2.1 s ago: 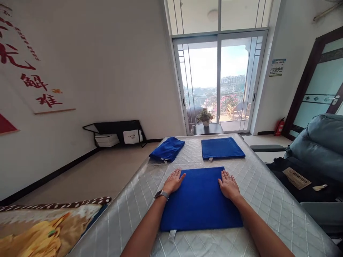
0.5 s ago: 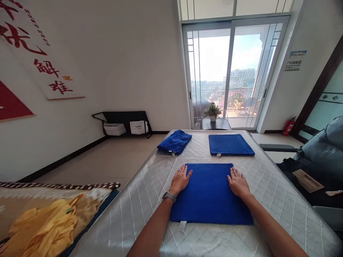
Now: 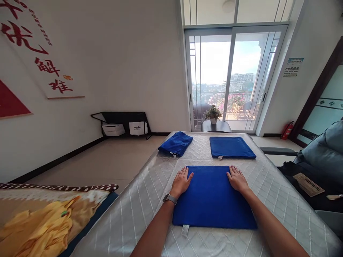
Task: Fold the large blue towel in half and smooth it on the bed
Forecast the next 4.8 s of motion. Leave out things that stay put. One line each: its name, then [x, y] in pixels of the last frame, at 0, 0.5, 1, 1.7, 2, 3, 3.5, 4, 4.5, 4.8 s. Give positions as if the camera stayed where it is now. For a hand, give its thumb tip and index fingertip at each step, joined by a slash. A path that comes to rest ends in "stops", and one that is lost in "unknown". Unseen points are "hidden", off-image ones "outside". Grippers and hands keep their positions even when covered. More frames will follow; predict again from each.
left hand: [193, 174]/[188, 168] [194, 174]/[189, 168] [220, 174]/[215, 167] [209, 171]/[204, 166] [199, 170]/[193, 165] [197, 169]/[191, 165] [197, 169]/[191, 165] [196, 170]/[192, 163] [238, 187]/[237, 177] [229, 188]/[224, 177]

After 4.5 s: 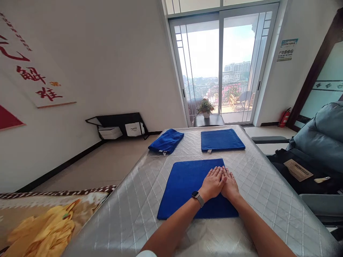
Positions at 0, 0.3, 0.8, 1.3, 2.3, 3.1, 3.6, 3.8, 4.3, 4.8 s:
left hand: [223, 179]/[223, 169] [214, 181]/[211, 170] [180, 177]/[175, 170] [180, 177]/[175, 169] [209, 194]/[208, 179] [182, 205]/[178, 188] [179, 207]/[175, 190] [178, 207]/[174, 190] [177, 207]/[173, 190] [225, 181]/[221, 169]
right hand: [220, 180]/[221, 169] [218, 177]/[221, 168] [218, 177]/[221, 168] [218, 177]/[222, 168] [220, 196]/[224, 183] [220, 196]/[224, 182] [222, 202]/[225, 188] [224, 207]/[226, 192] [218, 177]/[221, 167] [222, 179]/[221, 170]

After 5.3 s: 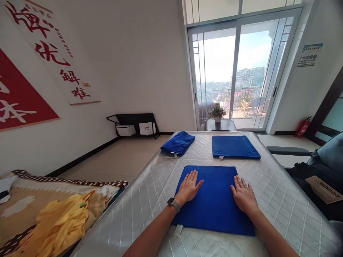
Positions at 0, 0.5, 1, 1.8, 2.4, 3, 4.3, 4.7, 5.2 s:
left hand: [202, 183]/[198, 172] [193, 180]/[187, 171] [192, 180]/[186, 171] [231, 180]/[227, 170] [223, 175]/[218, 167] [197, 171]/[192, 165] [220, 179]/[215, 168] [225, 183]/[221, 173] [193, 177]/[188, 169]
right hand: [232, 188]/[235, 177] [233, 185]/[235, 176] [229, 177]/[232, 168] [230, 177]/[232, 169] [230, 177]/[232, 168] [230, 176]/[232, 168] [230, 180]/[233, 171] stops

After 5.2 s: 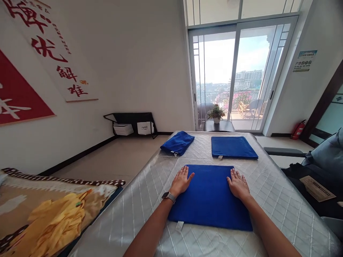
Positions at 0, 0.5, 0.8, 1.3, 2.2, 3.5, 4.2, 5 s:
left hand: [193, 175]/[188, 168] [193, 175]/[188, 167] [193, 175]/[188, 167] [194, 174]/[188, 166] [216, 190]/[211, 179] [191, 189]/[185, 178] [237, 201]/[232, 187] [194, 200]/[187, 185]
right hand: [228, 179]/[232, 170] [229, 178]/[232, 170] [230, 185]/[233, 176] [229, 188]/[233, 178] [230, 188]/[234, 178] [231, 202]/[236, 189] stops

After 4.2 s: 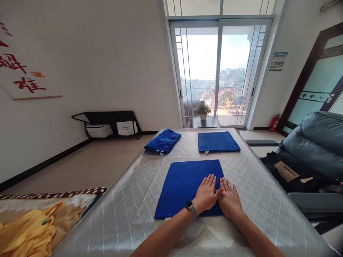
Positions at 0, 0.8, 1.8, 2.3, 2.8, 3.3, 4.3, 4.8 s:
left hand: [222, 190]/[218, 178] [182, 195]/[175, 182] [226, 203]/[223, 184] [185, 202]/[182, 186] [177, 204]/[171, 187] [176, 204]/[172, 187] [212, 181]/[208, 170] [178, 176]/[174, 168]
right hand: [219, 192]/[221, 180] [218, 193]/[221, 182] [220, 207]/[223, 192] [218, 205]/[223, 191] [218, 206]/[223, 192] [214, 184]/[218, 174] stops

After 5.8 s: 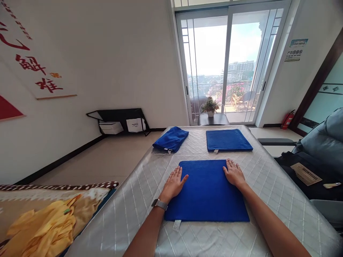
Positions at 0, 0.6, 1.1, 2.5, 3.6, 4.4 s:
left hand: [187, 177]/[182, 168] [227, 175]/[223, 164] [218, 168]/[214, 161] [218, 165]/[214, 159] [195, 167]/[189, 161] [190, 168]/[185, 161]

